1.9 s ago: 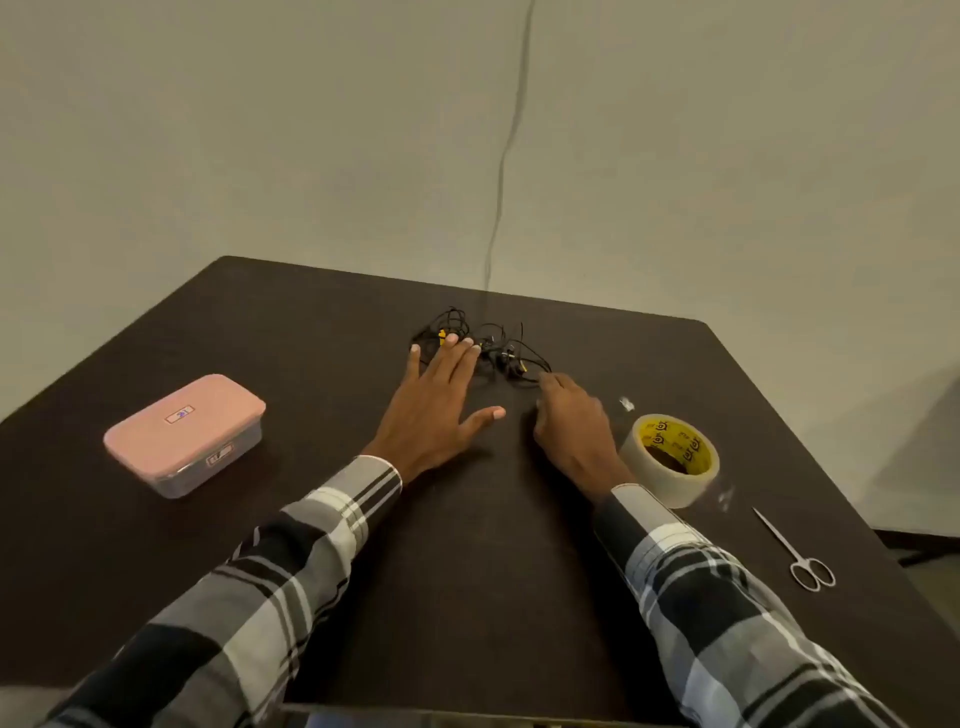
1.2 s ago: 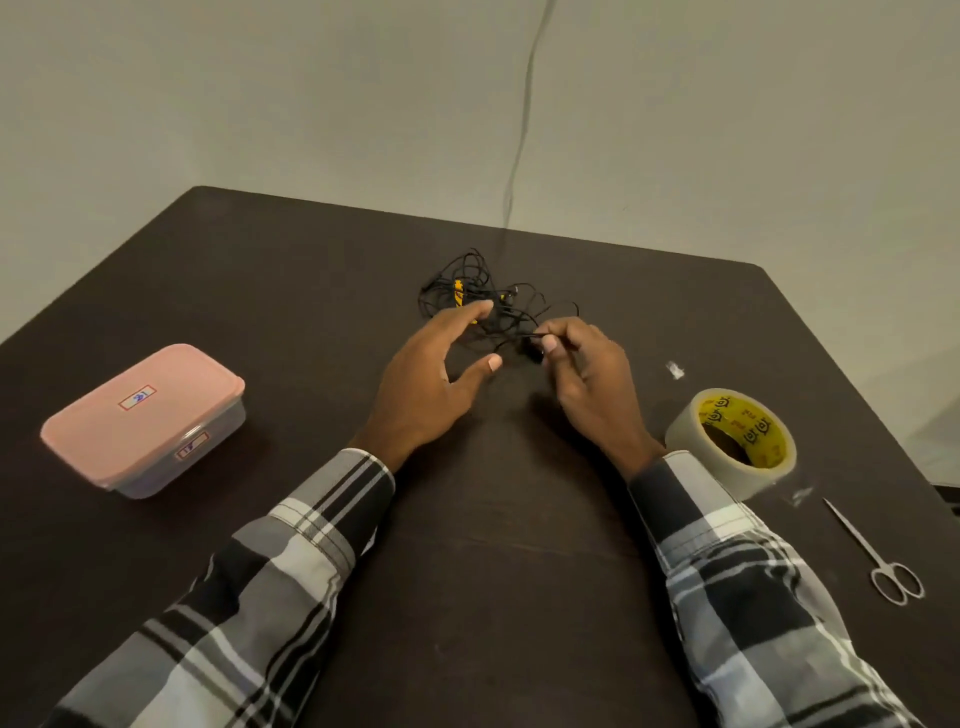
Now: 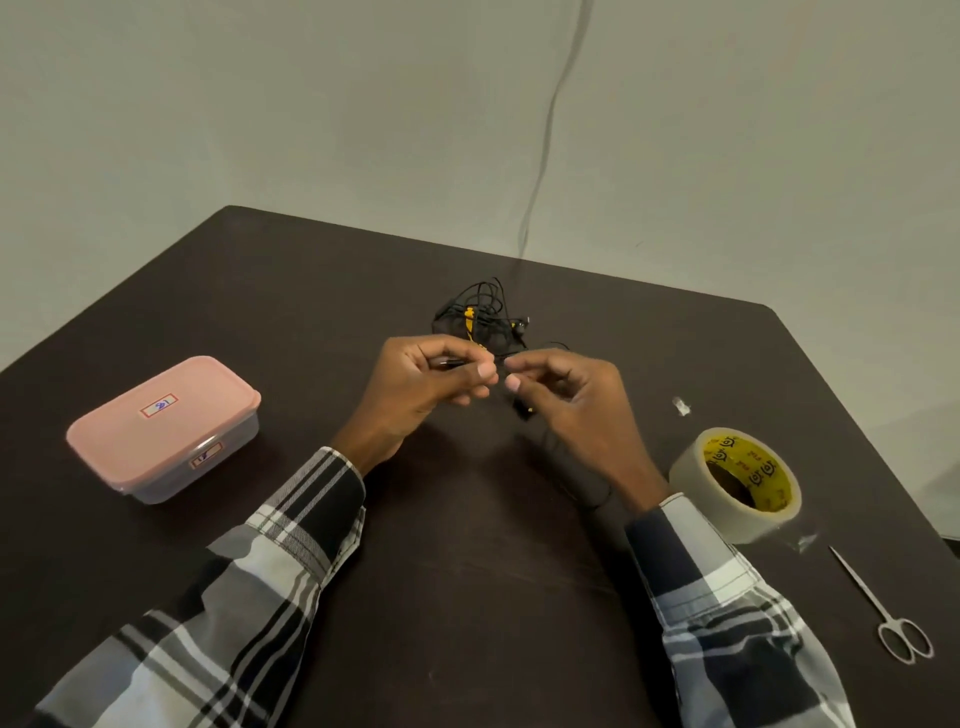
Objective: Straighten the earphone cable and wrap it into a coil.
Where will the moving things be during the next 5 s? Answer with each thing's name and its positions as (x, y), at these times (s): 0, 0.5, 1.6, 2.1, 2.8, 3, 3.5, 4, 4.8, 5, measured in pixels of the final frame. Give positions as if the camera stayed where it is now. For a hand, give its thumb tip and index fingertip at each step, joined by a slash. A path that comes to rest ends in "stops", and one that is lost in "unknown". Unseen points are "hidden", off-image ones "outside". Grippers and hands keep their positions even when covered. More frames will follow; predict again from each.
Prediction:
black earphones with gold earbuds: (522, 393) (556, 381) (593, 349) (605, 386) (662, 320) (570, 227) (573, 189) (646, 328) (595, 237) (664, 341)
left hand: (487, 368)/(488, 361) (318, 212)/(321, 213) (351, 263)/(357, 262) (550, 269)/(560, 277) (328, 236)/(351, 213) (497, 207)/(489, 180) (435, 77)/(458, 88) (594, 236)/(583, 270) (477, 192)/(478, 166) (588, 242)/(598, 247)
right hand: (512, 381)/(508, 366) (558, 324)/(551, 337) (661, 213)/(674, 252) (540, 229)/(563, 271) (651, 213)/(653, 244) (589, 230)/(595, 247) (640, 271)/(631, 277) (592, 247)/(579, 251) (638, 231)/(618, 258) (598, 227)/(583, 256)

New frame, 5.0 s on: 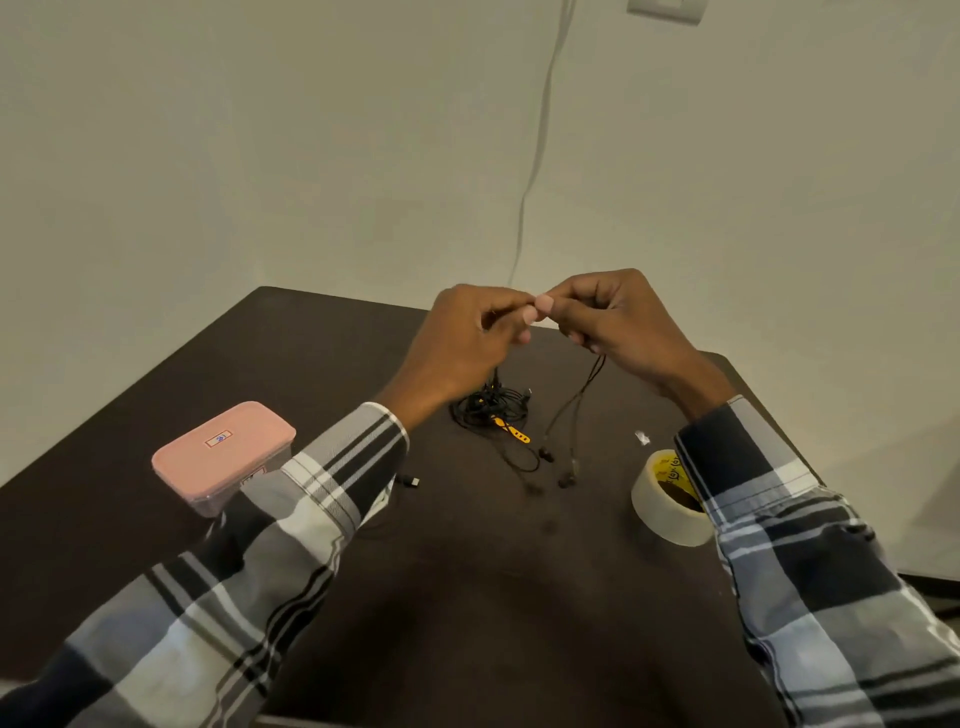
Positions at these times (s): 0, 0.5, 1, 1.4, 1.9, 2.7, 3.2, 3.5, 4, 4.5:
black earphones with gold earbuds: (591, 372) (494, 275) (497, 291) (531, 314) (531, 254) (588, 336) (580, 323) (552, 361) (553, 376) (591, 333)
left hand: (534, 307)/(544, 311) (424, 249)/(429, 254) (437, 268)/(439, 264) (545, 257)/(544, 264) (499, 179)/(498, 187) (512, 311)/(515, 317) (539, 339)/(523, 367) (548, 307)/(528, 339) (546, 249)/(523, 293) (535, 352)/(528, 385)
right hand: (541, 298)/(535, 316) (612, 315)/(602, 330) (601, 368)/(582, 353) (548, 348)/(533, 321) (529, 332)/(506, 354) (616, 255)/(576, 236) (540, 311)/(519, 317) (538, 323)/(504, 334) (549, 325)/(505, 366) (635, 269)/(585, 259)

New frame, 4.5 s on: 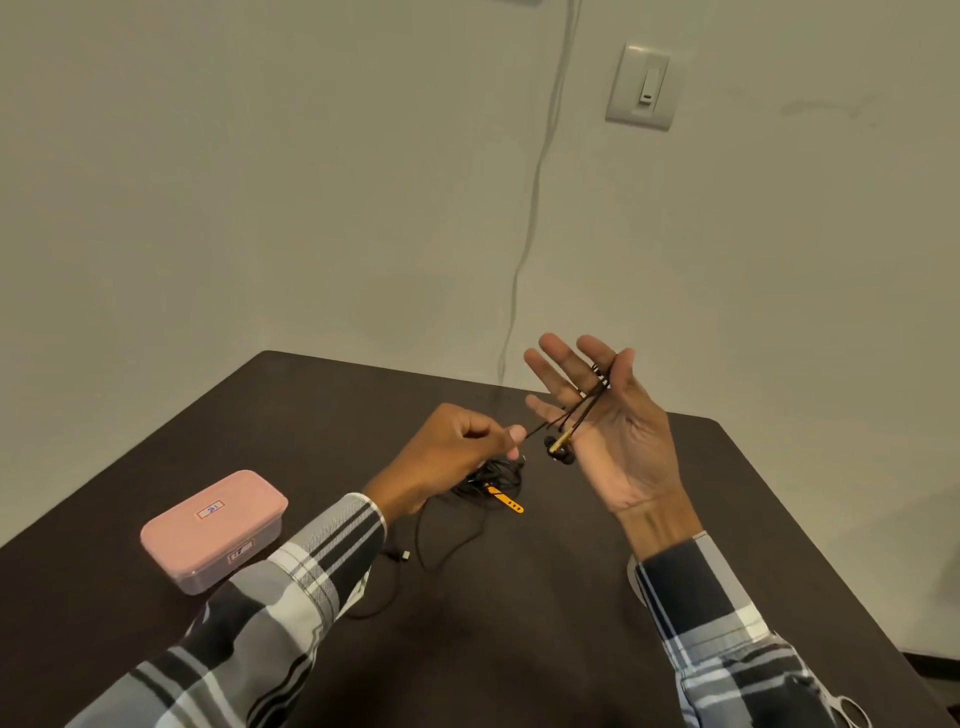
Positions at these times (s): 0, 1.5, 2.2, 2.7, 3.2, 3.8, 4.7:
black earphones with gold earbuds: (578, 408) (584, 395) (507, 481) (586, 414) (555, 435) (512, 480) (543, 470)
left hand: (524, 425)/(518, 458) (515, 435)/(512, 469) (530, 360)/(511, 401) (508, 401)/(504, 435) (530, 435)/(506, 468) (541, 366)/(511, 400) (518, 501)/(506, 507)
right hand: (616, 350)/(568, 342) (628, 337)/(602, 339) (503, 444)/(462, 457) (622, 350)/(581, 354) (567, 379)/(522, 384) (506, 431)/(466, 457) (523, 430)/(500, 448)

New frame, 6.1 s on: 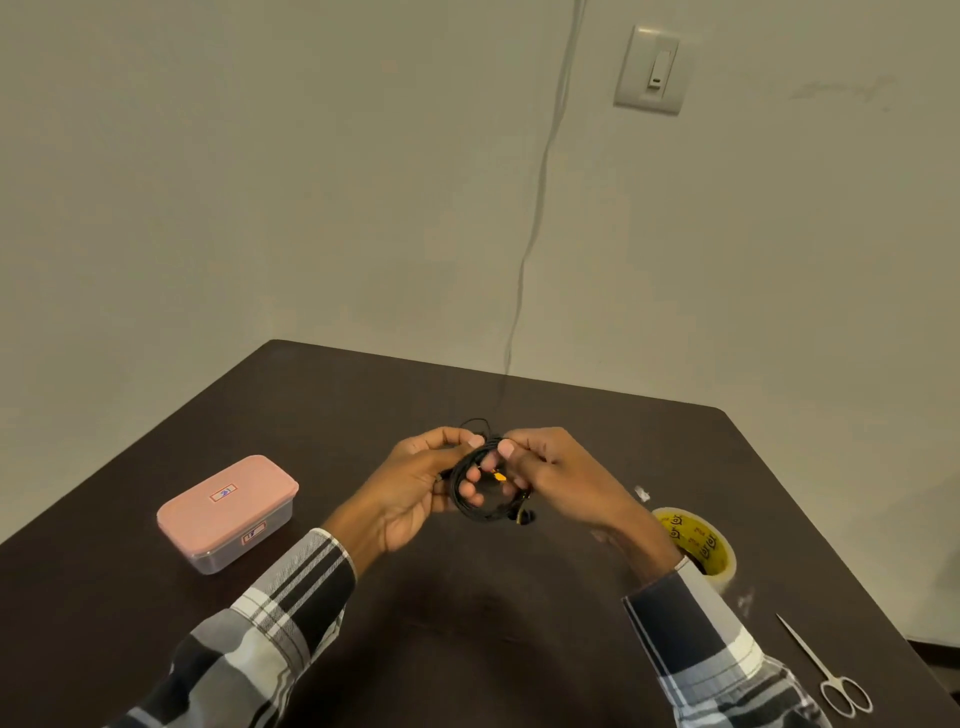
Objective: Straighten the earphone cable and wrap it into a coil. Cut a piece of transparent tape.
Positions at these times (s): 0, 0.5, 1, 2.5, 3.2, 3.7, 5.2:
black earphones with gold earbuds: (489, 483) (480, 470) (484, 461) (447, 519) (424, 557) stops
roll of transparent tape with yellow core: (694, 546) (694, 546) (694, 546) (694, 546) (694, 546) (694, 546) (706, 577)
left hand: (483, 446)/(489, 446) (472, 418)/(492, 448) (471, 474)/(483, 422) (421, 495)/(427, 496) (399, 516)/(398, 519) (465, 477)/(458, 489) (597, 512)/(616, 493)
right hand: (501, 439)/(489, 471) (500, 425)/(479, 426) (504, 430)/(477, 417) (474, 501)/(474, 501) (450, 518)/(469, 534) (517, 468)/(523, 487) (684, 544)/(657, 540)

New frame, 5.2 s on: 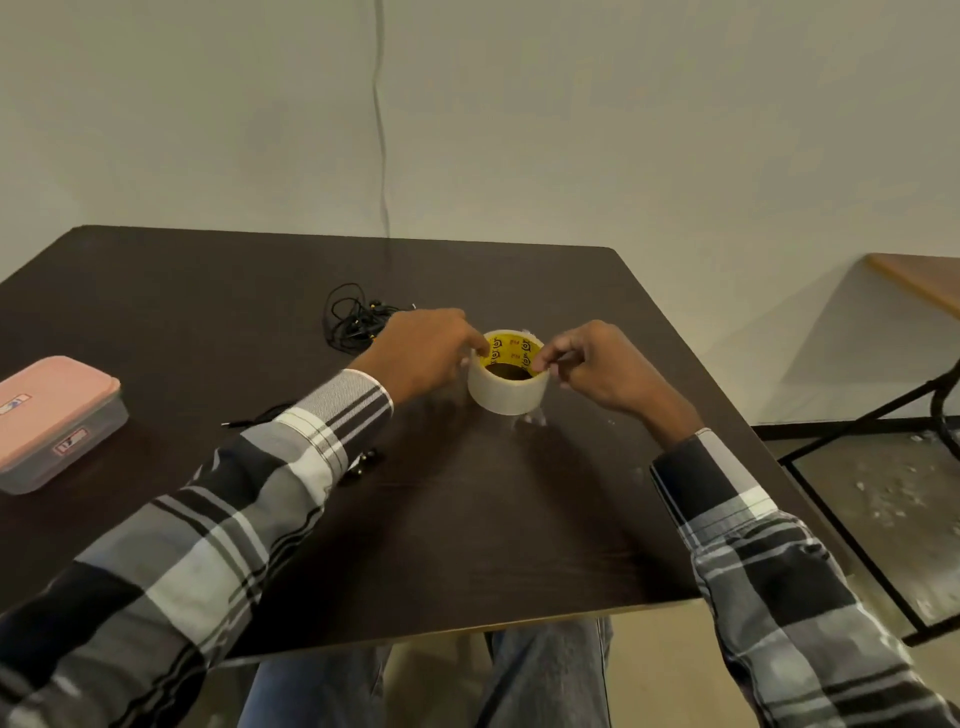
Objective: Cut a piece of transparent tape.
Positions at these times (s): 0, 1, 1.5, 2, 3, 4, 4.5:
roll of transparent tape with yellow core: (509, 371) (496, 360) (500, 355) (459, 356) (466, 375) (441, 375) (441, 355)
left hand: (475, 357)/(494, 337) (463, 392)/(455, 386) (452, 368)/(447, 368) (453, 307)/(459, 310) (469, 358)/(452, 310) (448, 293)/(438, 278) (437, 268)/(437, 278)
right hand: (559, 372)/(534, 373) (489, 375)/(498, 366) (497, 354)/(503, 352) (492, 310)/(493, 313) (464, 297)/(468, 307) (451, 289)/(458, 301) (463, 286)/(465, 269)

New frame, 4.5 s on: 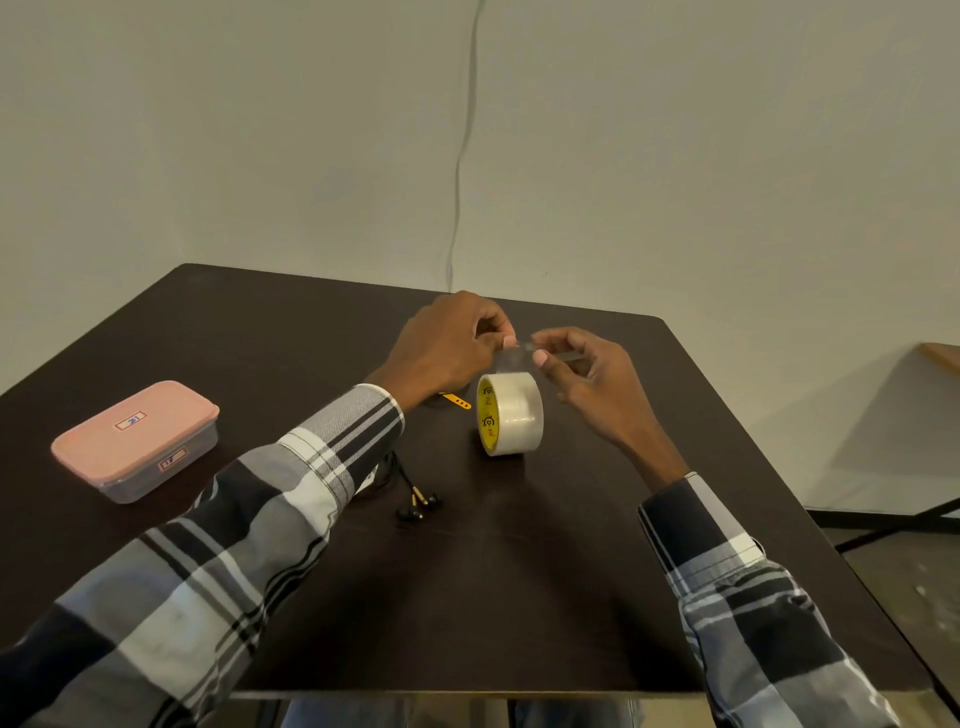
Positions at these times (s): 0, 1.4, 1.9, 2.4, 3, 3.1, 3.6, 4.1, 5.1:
roll of transparent tape with yellow core: (510, 413) (496, 418) (491, 418) (482, 417) (482, 423) (483, 423) (482, 423) stops
small silver scissors: hidden (634, 494) (546, 444) (547, 439) (553, 451) (551, 448) (540, 448) stops
left hand: (513, 333)/(513, 342) (514, 339)/(517, 345) (494, 335)/(503, 339) (493, 348)/(494, 343) (493, 345)/(494, 345) (490, 343)/(496, 344) (495, 352)/(493, 348) (487, 353)/(489, 349) (481, 343)/(486, 343)
right hand: (535, 351)/(535, 335) (611, 465)/(610, 461) (548, 437)/(562, 435) (536, 447)/(564, 426) (544, 459)/(565, 454) (550, 458)/(565, 454) (538, 451)/(548, 441) (546, 462)/(554, 444) (543, 454)/(556, 438)

